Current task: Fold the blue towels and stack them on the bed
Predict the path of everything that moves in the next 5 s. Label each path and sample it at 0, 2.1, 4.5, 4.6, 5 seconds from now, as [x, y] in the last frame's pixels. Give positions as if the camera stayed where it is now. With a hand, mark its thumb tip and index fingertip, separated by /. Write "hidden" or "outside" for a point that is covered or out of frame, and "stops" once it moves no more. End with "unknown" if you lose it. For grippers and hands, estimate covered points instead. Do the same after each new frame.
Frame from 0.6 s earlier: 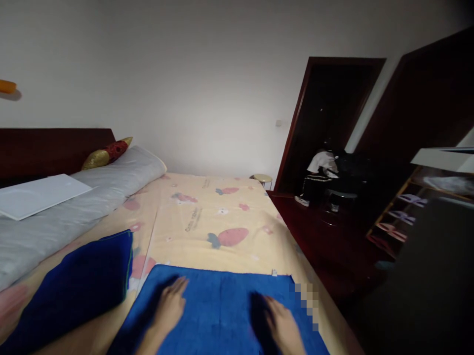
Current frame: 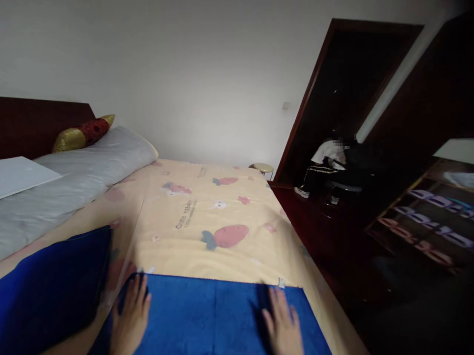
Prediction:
medium blue towel: [215, 318] [241, 324] hidden hidden [218, 290]
right hand: [262, 318]/[266, 293] [324, 330]/[313, 313] unknown

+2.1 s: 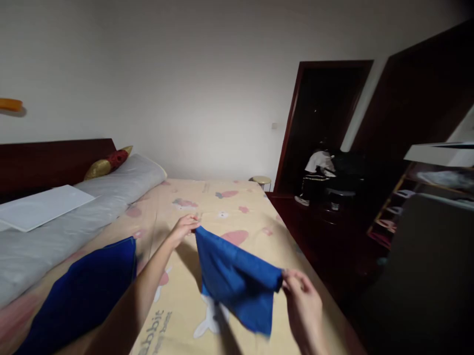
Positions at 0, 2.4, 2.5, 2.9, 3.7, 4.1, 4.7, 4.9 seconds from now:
medium blue towel: [237, 279] hidden hidden [225, 285] [224, 299] [224, 309] stops

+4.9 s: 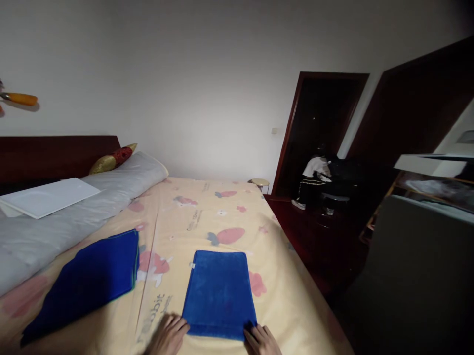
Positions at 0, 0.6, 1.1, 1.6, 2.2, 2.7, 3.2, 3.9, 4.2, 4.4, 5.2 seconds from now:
left hand: [177, 335]/[189, 331] [181, 315]/[187, 302] [190, 328]/[200, 318] [187, 316]/[193, 315] [196, 319]/[201, 311] [195, 322]/[208, 310] [184, 329]/[199, 317] [198, 318]/[204, 311] [200, 325]/[213, 314] [186, 326]/[202, 311] [204, 320]/[216, 310]
right hand: [247, 338]/[243, 330] [248, 322]/[243, 310] [242, 333]/[234, 321] [245, 319]/[241, 320] [237, 325]/[229, 313] [224, 320]/[223, 315] [247, 329]/[241, 323] [238, 325]/[228, 313] [231, 326]/[221, 313] [246, 327]/[237, 316] [226, 324]/[219, 315]

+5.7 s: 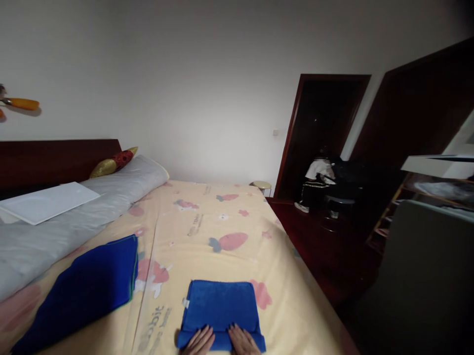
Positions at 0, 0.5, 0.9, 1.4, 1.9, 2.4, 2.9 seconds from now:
medium blue towel: [221, 316] [220, 317] [220, 313] [220, 315] [220, 325] stops
left hand: [206, 350]/[218, 337] [188, 339]/[199, 329] [205, 340]/[220, 323] [187, 346]/[203, 317] [199, 341]/[209, 321] [199, 343]/[212, 318] [186, 339]/[202, 320]
right hand: [237, 345]/[229, 333] [252, 341]/[247, 333] [230, 337]/[224, 324] [246, 342]/[238, 323] [235, 338]/[229, 323] [240, 342]/[233, 322] unknown

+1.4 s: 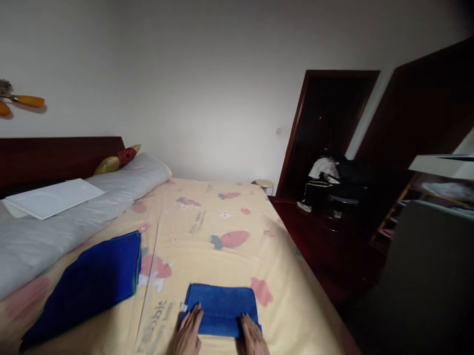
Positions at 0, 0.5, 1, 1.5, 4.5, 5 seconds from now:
medium blue towel: [221, 311] [221, 320] [221, 320] [220, 319] hidden [312, 315]
royal blue towel: [93, 280] [93, 280] [93, 280] [93, 280] [101, 270] [187, 293]
left hand: [188, 339]/[204, 312] [200, 335]/[210, 316] [200, 337]/[213, 313] [187, 333]/[203, 314] [119, 275]/[119, 278] [221, 300]/[219, 306]
right hand: [246, 337]/[239, 319] [235, 333]/[230, 318] [240, 337]/[233, 318] unknown

